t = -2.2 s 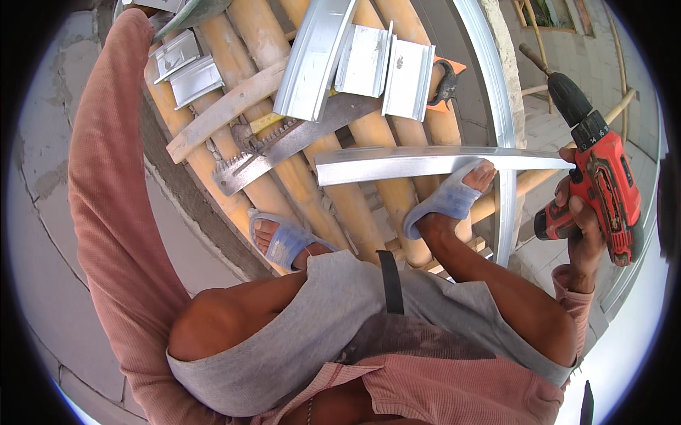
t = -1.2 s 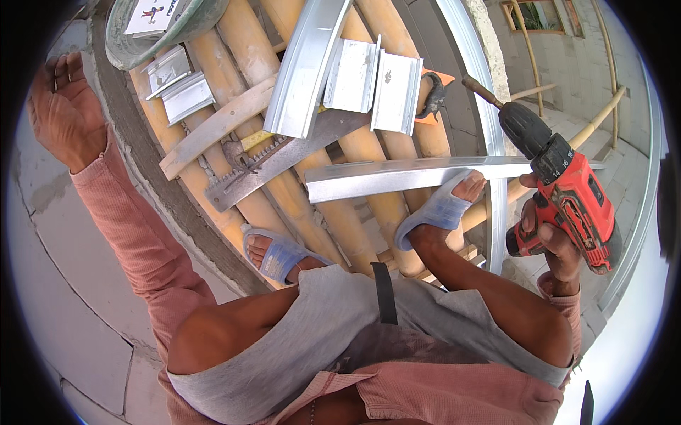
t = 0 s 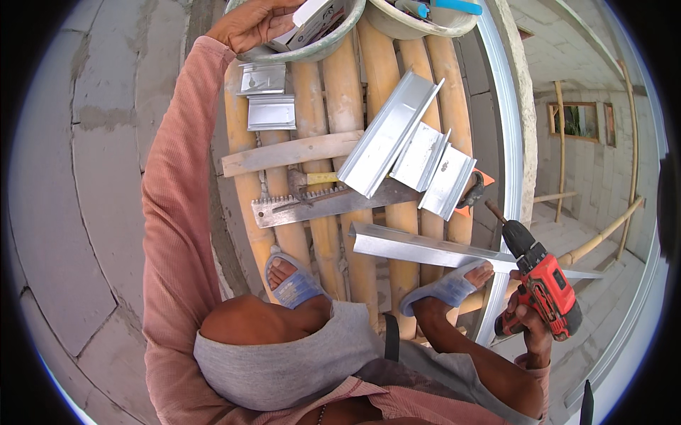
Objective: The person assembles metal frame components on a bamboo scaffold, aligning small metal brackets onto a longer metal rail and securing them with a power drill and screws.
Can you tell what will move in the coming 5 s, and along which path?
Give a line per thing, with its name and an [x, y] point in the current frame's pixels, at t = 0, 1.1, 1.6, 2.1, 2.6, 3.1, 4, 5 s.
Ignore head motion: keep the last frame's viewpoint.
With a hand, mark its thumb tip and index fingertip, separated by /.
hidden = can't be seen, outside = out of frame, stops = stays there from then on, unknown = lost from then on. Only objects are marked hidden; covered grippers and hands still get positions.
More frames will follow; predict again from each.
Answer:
red and black cordless drill: [544, 285] [535, 285] [538, 276] [536, 276] [539, 276] [511, 291] [494, 304] [507, 308]
white cardboard screw box: [306, 23] [316, 12] [315, 15] [318, 12] [304, 9] [302, 26] [302, 26] hidden
small metal screw: hidden hidden hidden hidden hidden [431, 193] [429, 204] [421, 230]
left hand: outside/[300, 4] [299, 8]/outside [311, 25]/[289, 20] [308, 9]/[305, 9] outside [422, 179]/[434, 188] [437, 194]/[432, 205] [337, 265]/[330, 230]
right hand: [519, 309]/[518, 274] [511, 310]/[511, 285] [513, 306]/[514, 272] [511, 305]/[512, 272] [511, 304]/[511, 276] [483, 313]/[505, 257] [472, 310]/[495, 262] [482, 320]/[495, 274]

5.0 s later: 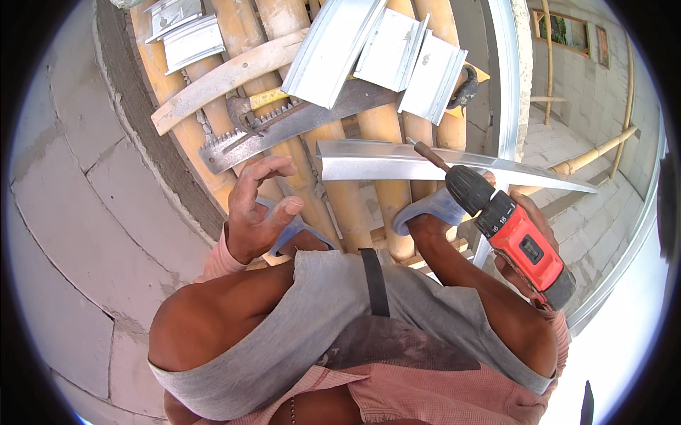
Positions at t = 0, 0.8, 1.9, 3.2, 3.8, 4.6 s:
red and black cordless drill: [520, 241] [489, 253] [513, 217] [476, 245] [456, 258] [449, 265]
long silver metal rail: [447, 164] [464, 170] [421, 144] [453, 171] stops
small metal screw: [411, 141] [402, 180] [408, 151] [395, 179] stops
left hand: [310, 202]/[293, 160] [349, 190]/[358, 127] [368, 165]/[365, 145] [374, 190]/[355, 146] [373, 189]/[355, 155] [373, 186]/[357, 152]
right hand: [492, 252]/[506, 197] [481, 264]/[481, 213] [501, 256]/[492, 221] [467, 264]/[468, 206] [461, 265]/[456, 209] [464, 265]/[449, 211]

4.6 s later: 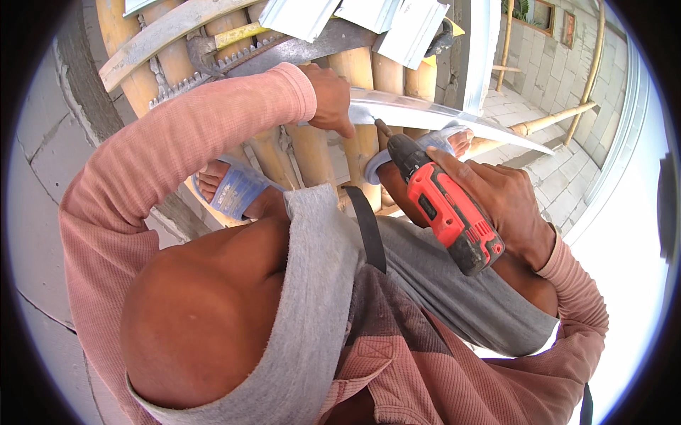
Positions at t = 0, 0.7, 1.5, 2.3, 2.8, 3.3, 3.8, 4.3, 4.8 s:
red and black cordless drill: [441, 204] [438, 198] [433, 195] [437, 193] [438, 188] [450, 175] [448, 176] [450, 174] [454, 177]
left hand: [345, 132]/[324, 99] [345, 135]/[327, 93] [346, 136]/[323, 93] [350, 135]/[322, 97] [349, 136]/[324, 95] [339, 126]/[349, 82] [332, 111]/[346, 87] [345, 116]/[351, 77] [337, 117]/[339, 97]
right hand: [454, 204]/[438, 147] [453, 198]/[431, 141] [451, 196]/[427, 139] [450, 196]/[428, 135] [451, 196]/[431, 137] [445, 208]/[438, 134] [433, 206]/[432, 150] [445, 203]/[435, 137] [455, 203]/[441, 159]

